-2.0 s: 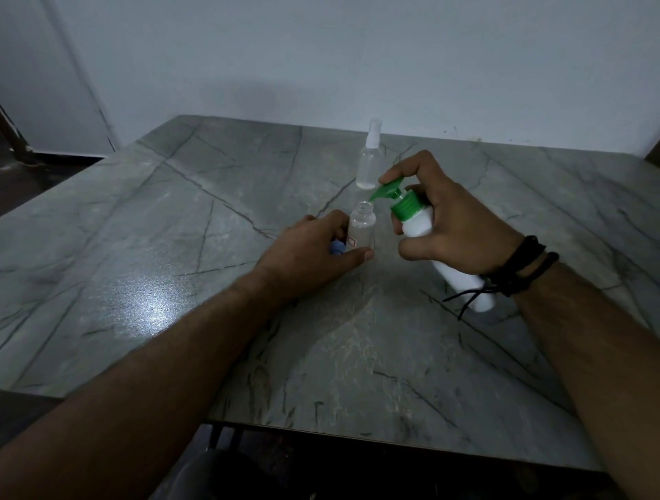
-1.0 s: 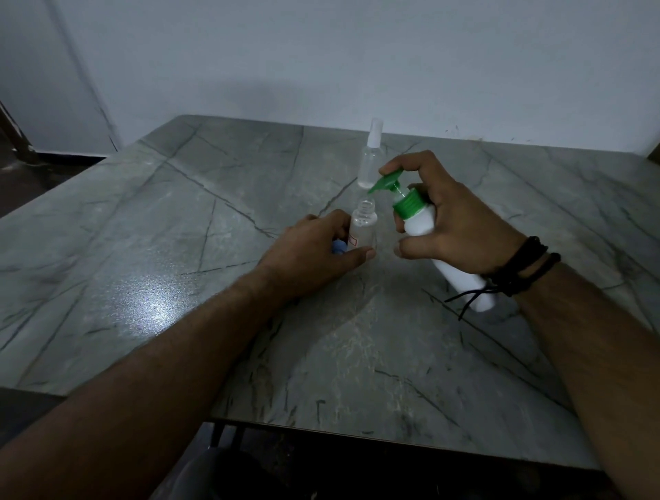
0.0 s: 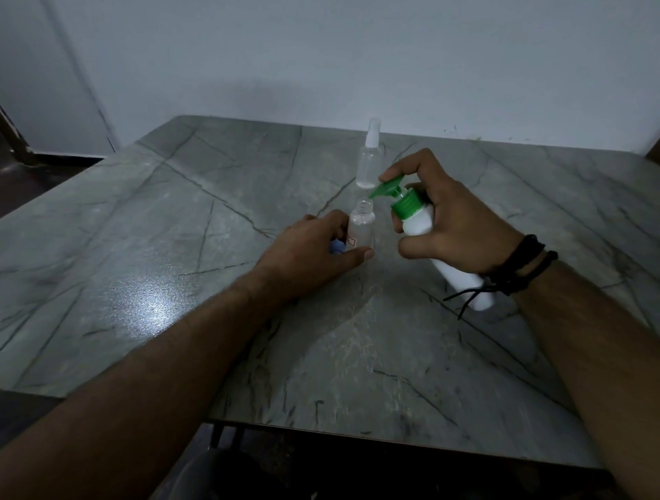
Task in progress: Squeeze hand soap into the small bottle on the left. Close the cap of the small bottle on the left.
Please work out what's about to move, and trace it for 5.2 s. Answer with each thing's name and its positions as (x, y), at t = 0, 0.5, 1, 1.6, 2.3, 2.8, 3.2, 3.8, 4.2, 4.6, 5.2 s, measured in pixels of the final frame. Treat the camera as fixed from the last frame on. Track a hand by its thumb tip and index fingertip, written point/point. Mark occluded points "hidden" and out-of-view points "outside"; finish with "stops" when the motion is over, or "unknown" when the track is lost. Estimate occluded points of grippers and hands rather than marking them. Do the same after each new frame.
white soap bottle with green pump: (435, 241) (435, 240) (435, 241) (439, 223) (437, 203) stops
blue spray cap with tube: (337, 246) (337, 245) (338, 245) (337, 246) (336, 248) (327, 242) (302, 205) (280, 147) (309, 129) (309, 116) (353, 175)
left hand: (370, 247)/(355, 227) (371, 248)/(356, 231) (372, 248)/(357, 230) (371, 248)/(355, 228) (365, 265)/(347, 214) (336, 240)/(326, 231) (319, 204)/(300, 200) (295, 146)/(287, 138) (335, 128)/(329, 129) (335, 119)/(326, 125) (381, 183)/(349, 187)
right hand: (395, 245)/(384, 180) (396, 247)/(383, 181) (393, 247)/(383, 176) (398, 218)/(419, 136) (415, 184)/(453, 138) (448, 175)/(492, 127) (344, 256)/(384, 194) (342, 234)/(361, 209) stops

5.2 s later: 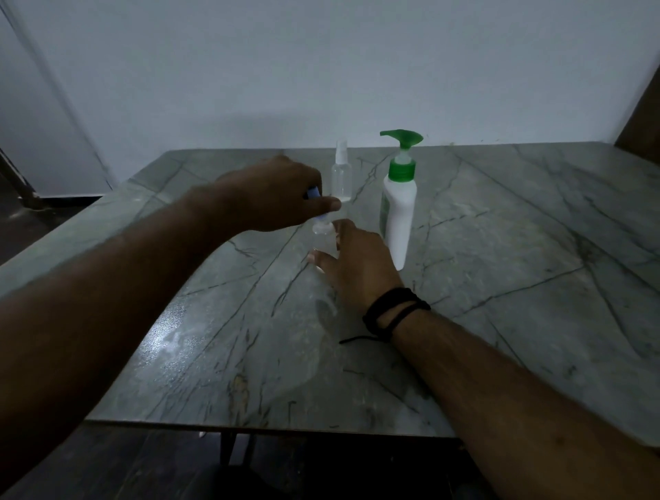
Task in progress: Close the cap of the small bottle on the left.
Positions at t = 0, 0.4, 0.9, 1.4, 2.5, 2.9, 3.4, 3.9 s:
white soap bottle with green pump: (398, 209) (398, 209) (398, 209) (398, 209) (398, 209) (396, 209) (386, 203) (391, 178)
small clear bottle: (324, 243) (326, 243) (324, 244) (323, 244) (324, 247) (322, 246) (293, 227) (282, 198)
blue spray cap with tube: (315, 194) (324, 210) (322, 203) (321, 216) (323, 214) (321, 213) (289, 195) (279, 169)
left hand: (339, 199)/(313, 205) (331, 229)/(343, 214) (342, 224)/(324, 203) (324, 225)/(333, 212) (335, 256)/(319, 238) (339, 260)/(313, 252) (304, 239)/(285, 223) (293, 211)/(273, 190)
right hand: (310, 248)/(331, 225) (309, 250)/(331, 235) (308, 249)/(329, 233) (307, 251)/(327, 242) (333, 276)/(351, 247) (363, 249)/(411, 209) (385, 234)/(394, 206) (393, 206)/(393, 181)

